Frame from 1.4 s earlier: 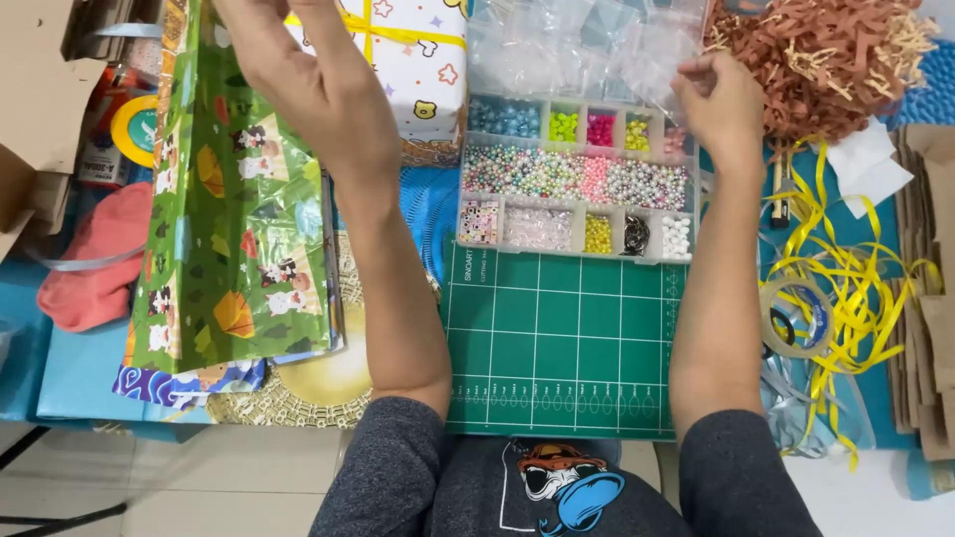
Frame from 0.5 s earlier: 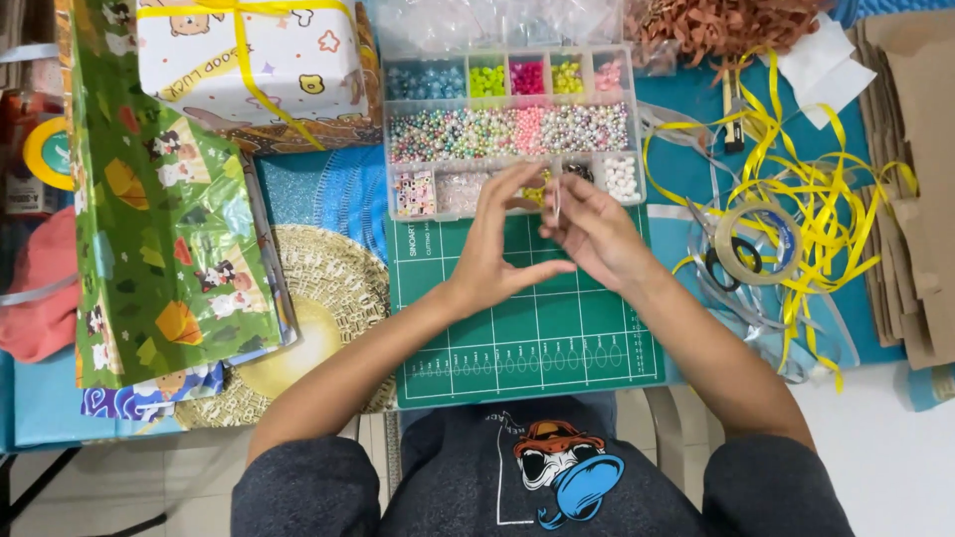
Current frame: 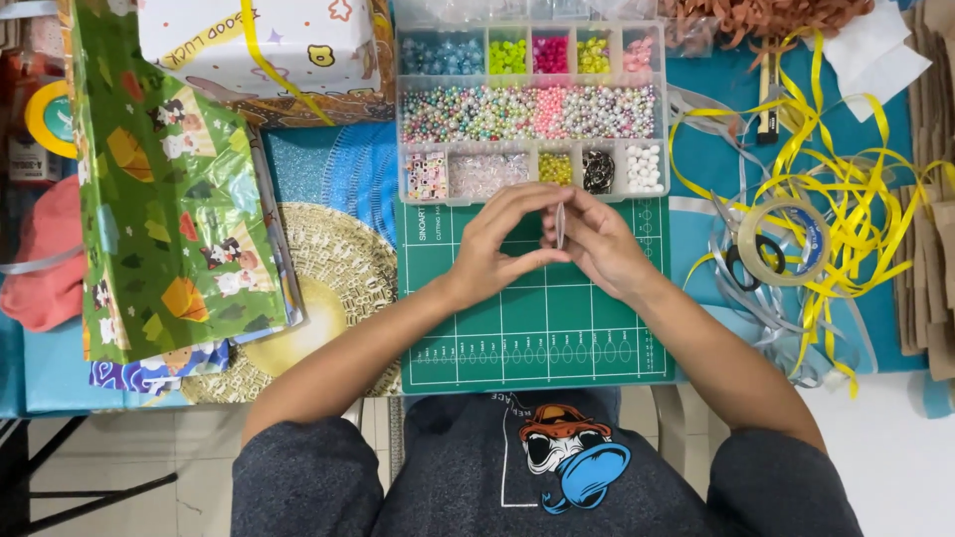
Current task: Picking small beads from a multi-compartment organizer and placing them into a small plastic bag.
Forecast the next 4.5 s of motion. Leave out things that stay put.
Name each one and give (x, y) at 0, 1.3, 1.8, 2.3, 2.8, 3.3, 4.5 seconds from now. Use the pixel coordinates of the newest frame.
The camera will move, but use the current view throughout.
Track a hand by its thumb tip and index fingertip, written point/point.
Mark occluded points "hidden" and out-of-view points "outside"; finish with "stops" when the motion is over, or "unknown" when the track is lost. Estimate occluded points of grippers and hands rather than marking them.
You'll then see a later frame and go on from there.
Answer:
small clear zip bag: (560, 222) (540, 229) (547, 237) (546, 258) (554, 252) (563, 239) (557, 224)
left hand: (577, 258)/(568, 196) (565, 240)/(551, 218) (568, 257)/(565, 216) (551, 229)/(578, 246) (550, 219)/(582, 225) (564, 205)/(591, 215) (549, 196)/(591, 205)
right hand: (558, 214)/(547, 199) (556, 259)/(551, 227) (546, 237)/(550, 251) (551, 239)/(554, 269) (558, 217)/(565, 231) (575, 198)/(578, 215) (558, 312)/(562, 310)

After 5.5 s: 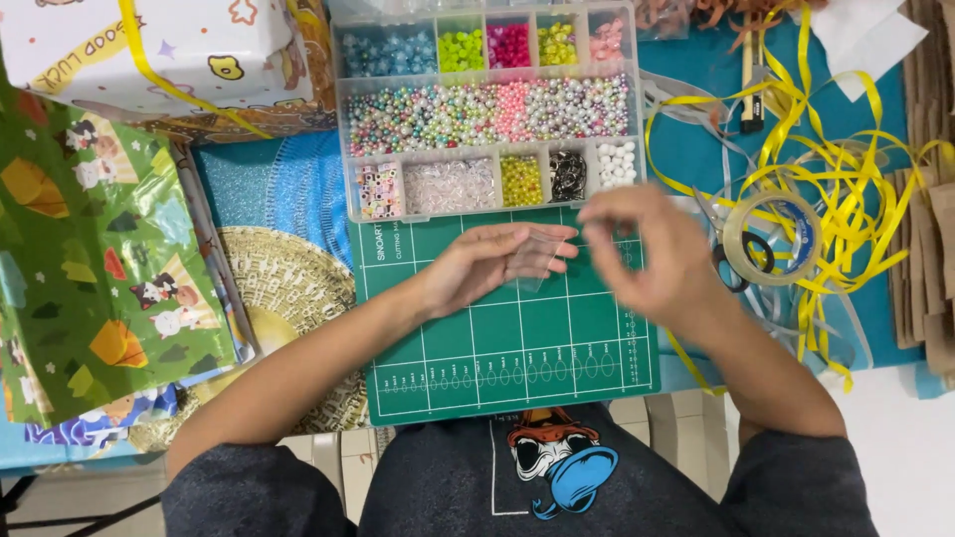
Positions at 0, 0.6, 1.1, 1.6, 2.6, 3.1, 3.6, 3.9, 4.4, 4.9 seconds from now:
pinch of white beads: hidden hidden hidden hidden (632, 184) (551, 227) (548, 228) (523, 274) stops
right hand: (586, 230)/(584, 215) (620, 196)/(608, 171) (616, 186)/(615, 182) (613, 190)/(608, 181) (631, 190)/(621, 182) (545, 235)/(542, 215) (550, 232)/(537, 218) (553, 227)/(534, 218) (609, 181)/(593, 172) (610, 198)/(606, 185)

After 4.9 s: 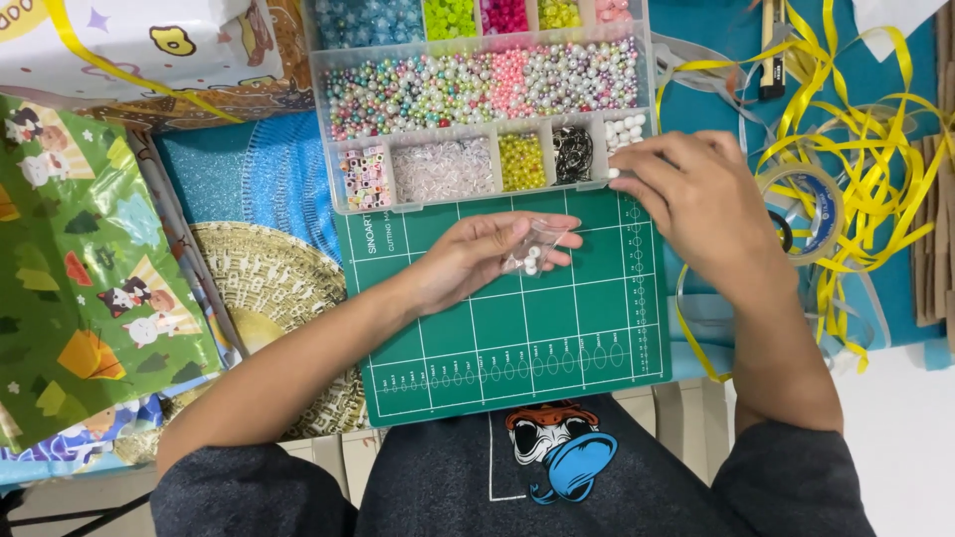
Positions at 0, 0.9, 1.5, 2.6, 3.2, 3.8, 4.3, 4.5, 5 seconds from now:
pinch of white beads: (613, 173) (623, 171) (636, 171) (548, 218) hidden hidden hidden hidden hidden
right hand: (622, 179)/(617, 164) (621, 186)/(614, 166) (632, 182)/(617, 174) (549, 223)/(532, 208) (599, 186)/(564, 167) (614, 185)/(614, 155) (603, 191)/(616, 160) (599, 186)/(621, 162) (610, 191)/(615, 158)

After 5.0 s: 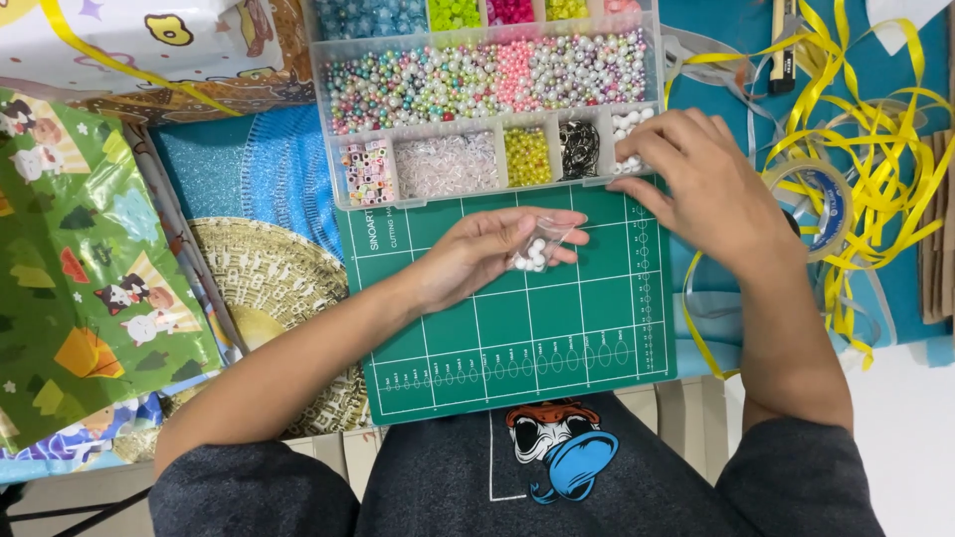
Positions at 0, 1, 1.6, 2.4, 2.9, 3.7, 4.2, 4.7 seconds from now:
pinch of white beads: hidden hidden (644, 158) (646, 151) (556, 229) (546, 232) (540, 234) hidden
left hand: (534, 223)/(579, 220) (534, 223)/(581, 219) (536, 224)/(581, 220) (536, 227)/(580, 221) (538, 229)/(574, 222) (539, 228)/(575, 221) (531, 225)/(566, 223) (508, 214)/(574, 190)
right hand: (616, 189)/(621, 155) (638, 164)/(623, 153) (633, 174)/(626, 164) (633, 158)/(630, 157) (566, 216)/(556, 218) (564, 222)/(543, 218) (547, 224)/(518, 202) (560, 254)/(561, 235)

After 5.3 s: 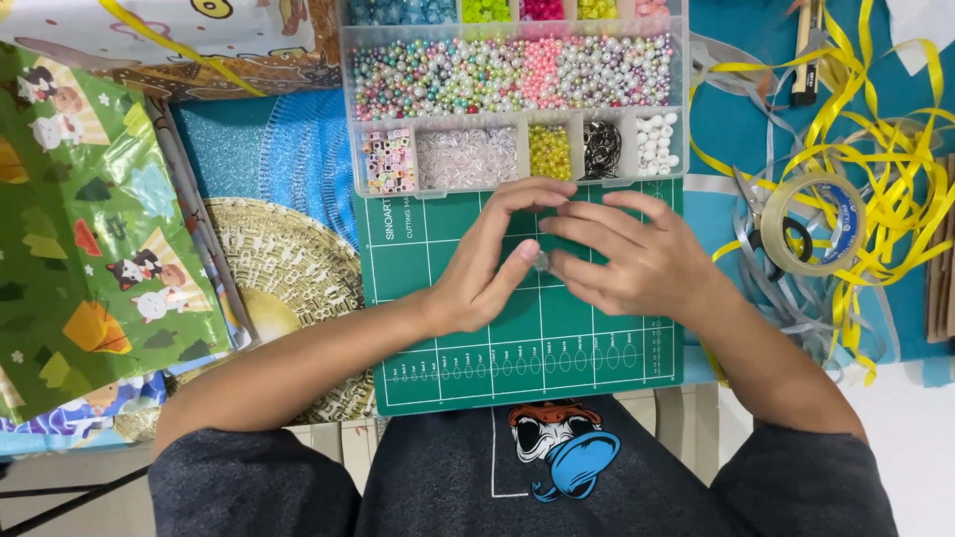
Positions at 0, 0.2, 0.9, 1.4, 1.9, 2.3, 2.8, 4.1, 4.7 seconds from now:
small clear zip bag: (543, 260) (567, 235) (565, 236) (552, 234) (538, 234) (555, 243) (546, 224) (554, 236) (544, 233)
left hand: (532, 239)/(562, 194) (569, 266)/(580, 226) (568, 261)/(580, 239) (554, 247)/(553, 182) (517, 271)/(566, 193) (563, 261)/(582, 221) (517, 229)/(550, 190) (579, 262)/(588, 254) (552, 250)/(555, 185)
right hand: (548, 257)/(556, 258) (589, 237)/(594, 229) (578, 233)/(583, 227) (567, 230)/(564, 228) (551, 235)/(554, 239) (576, 235)/(577, 224) (566, 228)/(569, 222) (574, 231)/(580, 217) (563, 237)/(562, 228)

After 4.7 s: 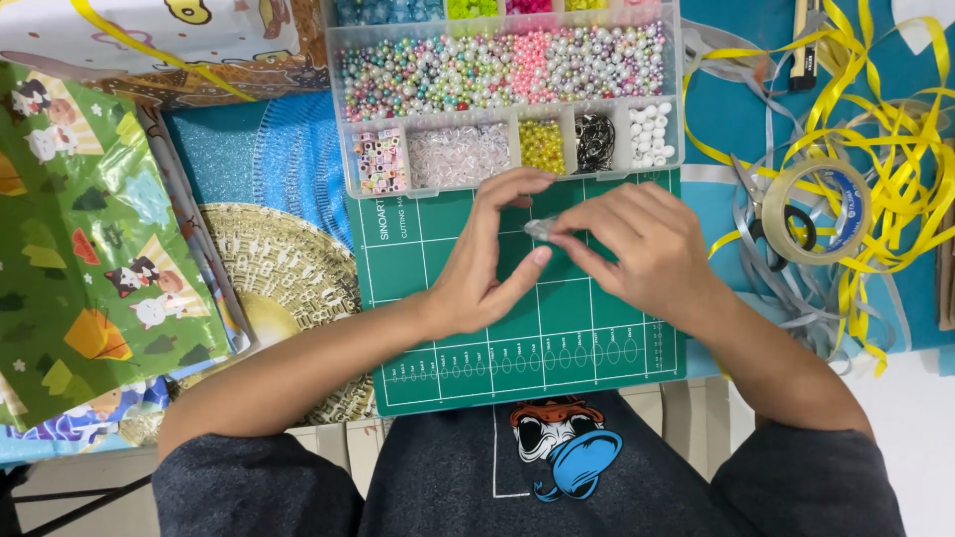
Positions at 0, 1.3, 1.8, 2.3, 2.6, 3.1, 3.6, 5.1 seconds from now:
small clear zip bag: (540, 230) (608, 233) (607, 239) (607, 239) (607, 239) (607, 239) (607, 239) hidden
small clear zip bag: hidden hidden hidden hidden (678, 5) (566, 238) (550, 250) (558, 270)
right hand: (559, 233)/(557, 224) (634, 208)/(633, 195) (620, 199)/(626, 190) (620, 194)/(621, 185) (693, 155)/(697, 141) (590, 243)/(598, 206) (574, 249)/(582, 230) (572, 257)/(574, 249)

